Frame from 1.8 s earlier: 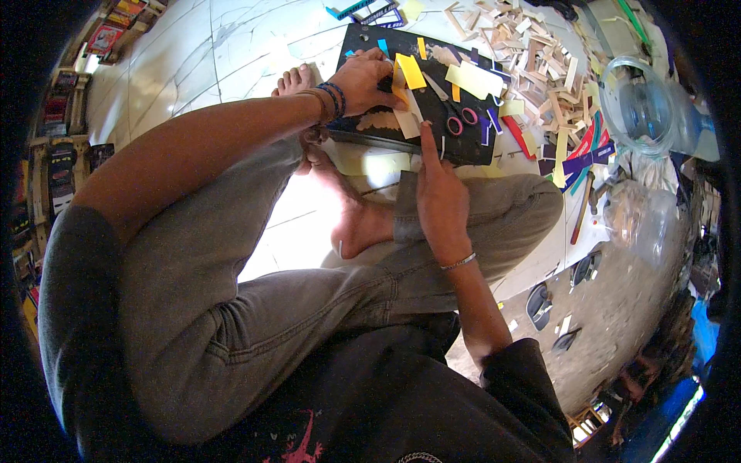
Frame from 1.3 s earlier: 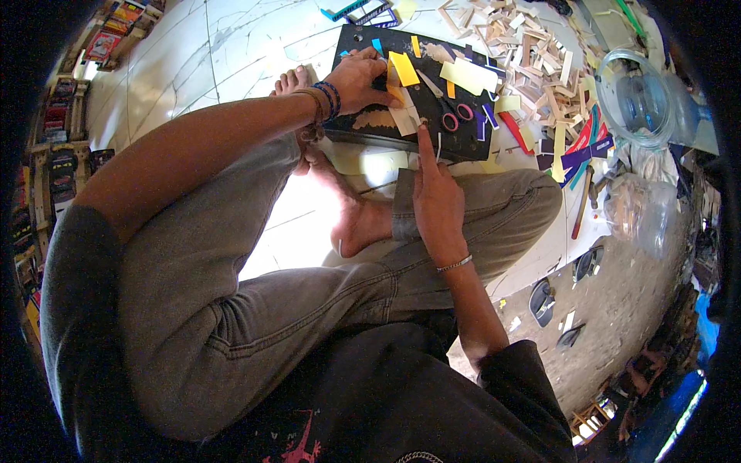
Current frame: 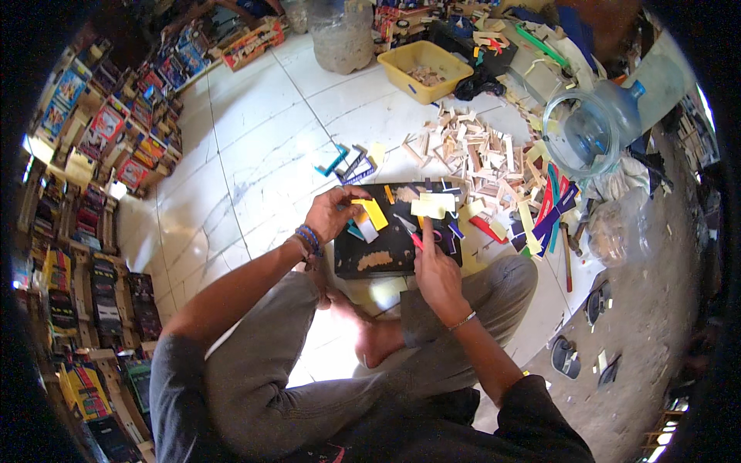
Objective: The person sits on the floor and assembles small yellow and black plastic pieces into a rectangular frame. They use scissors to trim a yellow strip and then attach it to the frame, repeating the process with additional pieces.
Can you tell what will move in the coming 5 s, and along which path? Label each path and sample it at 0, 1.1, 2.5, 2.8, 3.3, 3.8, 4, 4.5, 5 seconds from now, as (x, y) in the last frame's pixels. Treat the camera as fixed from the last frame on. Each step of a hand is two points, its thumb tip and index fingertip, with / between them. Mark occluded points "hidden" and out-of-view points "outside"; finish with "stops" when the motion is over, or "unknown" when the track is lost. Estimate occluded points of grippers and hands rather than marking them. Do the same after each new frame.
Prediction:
yellow U-shaped frame with black lettering: (367, 219) (341, 234) (354, 226) (356, 237) (357, 234) (363, 236) (361, 233) (369, 224) (374, 220)
red utility knife: (416, 237) (410, 221) stops
small yellow sticker offcut: hidden (440, 256) (457, 253) stops
left hand: (359, 209)/(363, 197) (358, 223)/(357, 221) (359, 228)/(355, 222) (362, 240)/(361, 226) (372, 244)/(365, 234) (370, 251)/(366, 241) (371, 248)/(371, 239) (371, 242)/(376, 233) (369, 237)/(375, 228)
right hand: (418, 252)/(423, 225) (447, 258)/(453, 255) (400, 280)/(403, 275) (468, 245)/(473, 245) (473, 238)/(482, 231) (379, 280)/(375, 272) (378, 266)/(374, 258) (381, 246)/(379, 238) (381, 242)/(378, 236)

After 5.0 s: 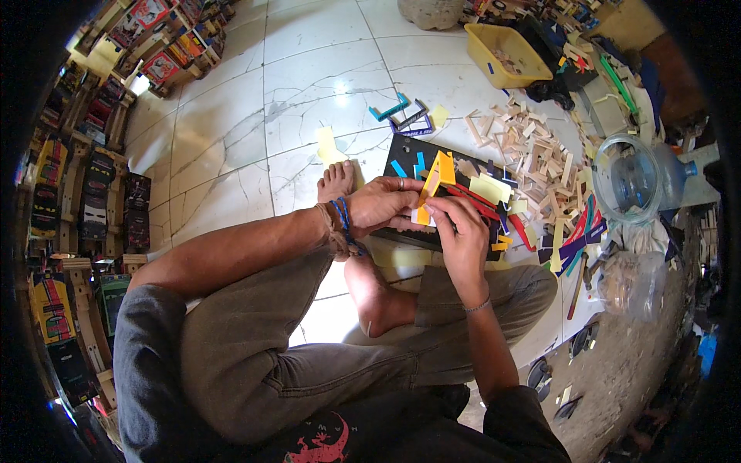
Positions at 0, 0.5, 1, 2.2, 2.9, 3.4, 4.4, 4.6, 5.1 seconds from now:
yellow U-shaped frame with black lettering: (434, 183) (440, 188) (434, 192) (429, 201) (437, 208) (423, 203) (439, 232) (455, 233) (460, 230)
left hand: (424, 200)/(428, 191) (429, 220)/(437, 201) (426, 219)/(431, 199) (424, 210)/(432, 202) (427, 214)/(432, 202) (429, 211)/(437, 204) (430, 222)/(442, 213) (432, 223)/(444, 215) (439, 244)/(444, 201)
right hand: (436, 209)/(433, 201) (437, 211)/(437, 204) (443, 209)/(437, 205) (437, 215)/(434, 208) (435, 218)/(434, 212) (446, 223)/(439, 214) (441, 228)/(438, 223) (441, 229)/(439, 223) (441, 228)/(441, 217)

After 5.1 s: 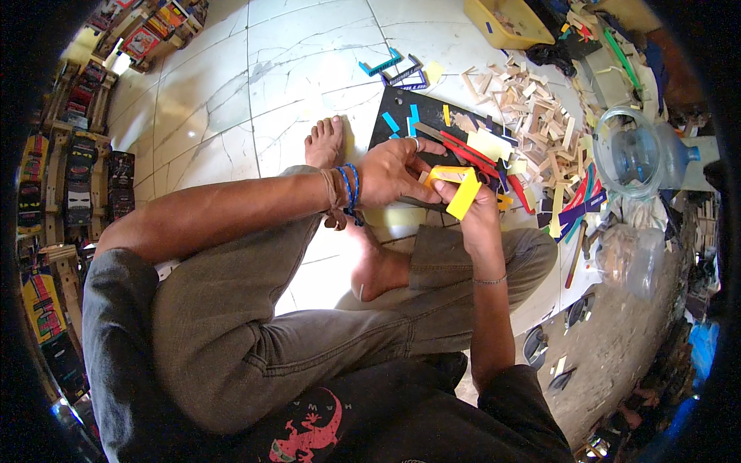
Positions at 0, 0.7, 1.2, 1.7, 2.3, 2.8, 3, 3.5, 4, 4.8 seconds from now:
yellow U-shaped frame with black lettering: (457, 186) (442, 175) (421, 189) (463, 169) (472, 172) (436, 181) (436, 189) (411, 182) (401, 182) (386, 221)
left hand: (436, 200)/(441, 156) (428, 192)/(437, 162) (420, 171)/(422, 163) (418, 159)/(425, 150) (429, 174)/(433, 155) (423, 174)/(433, 151) (420, 174)/(431, 148) (422, 171)/(426, 144) (411, 173)/(411, 139) (408, 185)/(428, 151)
right hand: (438, 184)/(437, 172) (447, 187)/(441, 180) (423, 190)/(424, 183) (435, 183)/(424, 177) (440, 188)/(426, 180) (434, 190)/(433, 185) (421, 190)/(427, 186) (416, 186)/(422, 181) (402, 186)/(411, 179) (408, 194)/(420, 187)

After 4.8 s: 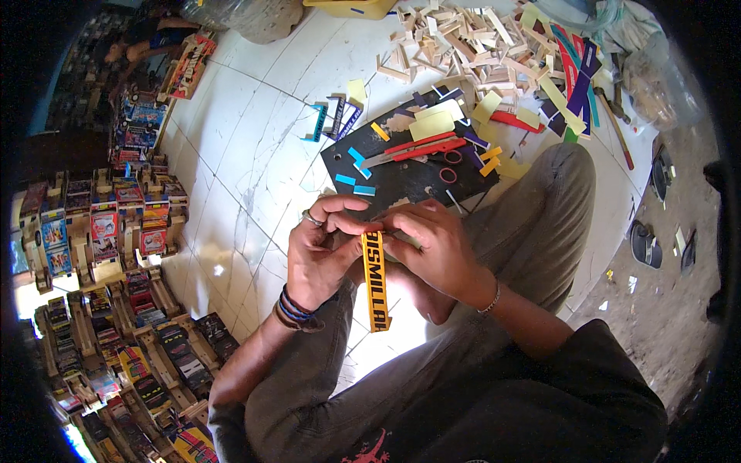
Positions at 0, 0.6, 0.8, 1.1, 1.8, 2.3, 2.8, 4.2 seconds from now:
yellow U-shaped frame with black lettering: (375, 280) (379, 288) (375, 285) (374, 287) (399, 315) (396, 313) (347, 244) (339, 259)
left hand: (371, 240)/(361, 202) (368, 254)/(371, 233) (367, 251)/(371, 234) (367, 253)/(371, 235) (369, 292)/(377, 277) (371, 301)/(378, 273) (312, 247)/(311, 227) (318, 266)/(317, 253)
right hand: (382, 242)/(389, 227) (390, 246)/(390, 235) (385, 243)/(385, 231) (384, 248)/(384, 235) (374, 282)/(377, 268) (376, 278)/(383, 263) (396, 208)/(385, 200) (373, 271)/(372, 252)

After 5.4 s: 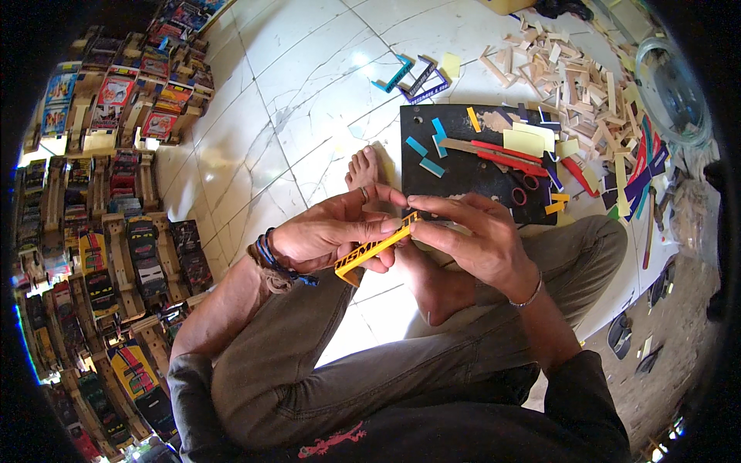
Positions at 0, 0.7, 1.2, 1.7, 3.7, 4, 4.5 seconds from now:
yellow U-shaped frame with black lettering: (375, 248) (397, 208) (403, 209) (411, 210) (411, 201) (411, 195) (380, 238)
left hand: (386, 223)/(405, 204) (390, 237)/(396, 197) (380, 232)/(389, 189) (381, 243)/(398, 214) (386, 245)/(382, 224) (382, 248)/(373, 245) (378, 265)/(388, 239)
right hand: (428, 237)/(419, 225) (416, 235)/(413, 220) (414, 245)/(403, 242) (409, 245)/(397, 247) (403, 265)/(405, 253) (395, 287)/(398, 271) (523, 202)/(526, 193)

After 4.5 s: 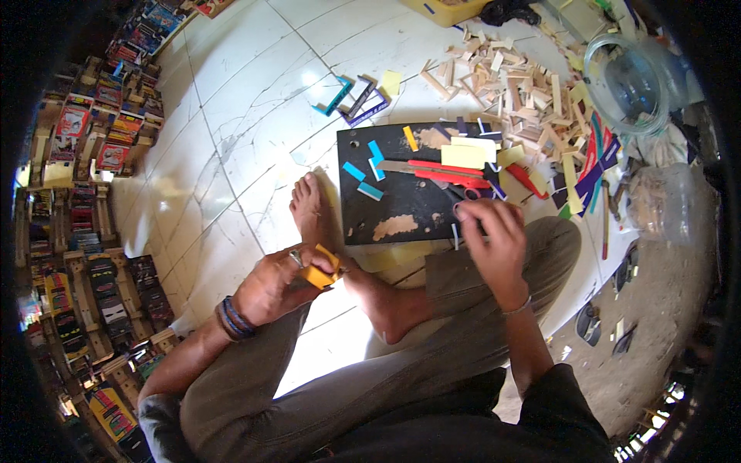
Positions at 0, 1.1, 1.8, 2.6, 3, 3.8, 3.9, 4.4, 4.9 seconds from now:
yellow U-shaped frame with black lettering: (323, 267) (312, 276) (316, 260) (326, 269) (343, 286) (316, 298) (318, 300) (316, 304) (325, 315)
scissors with pink and black handles: (454, 196) (397, 281) (344, 300) (422, 235) (434, 208) (434, 216) stops
left hand: (325, 294)/(330, 268) (320, 300)/(324, 280) (317, 299)/(318, 268) (319, 304)/(323, 277) (314, 305)/(319, 282) (307, 308)/(314, 291) (307, 310)/(315, 294) (310, 316)/(316, 298) (310, 328)/(315, 313)
right hand: (465, 217)/(468, 207) (417, 297)/(407, 292) (356, 337)/(377, 302) (435, 256)/(451, 235) (447, 226)/(450, 218) (343, 319)/(339, 313) (341, 321)/(341, 314) (338, 330)/(330, 318) (331, 334)/(342, 315)

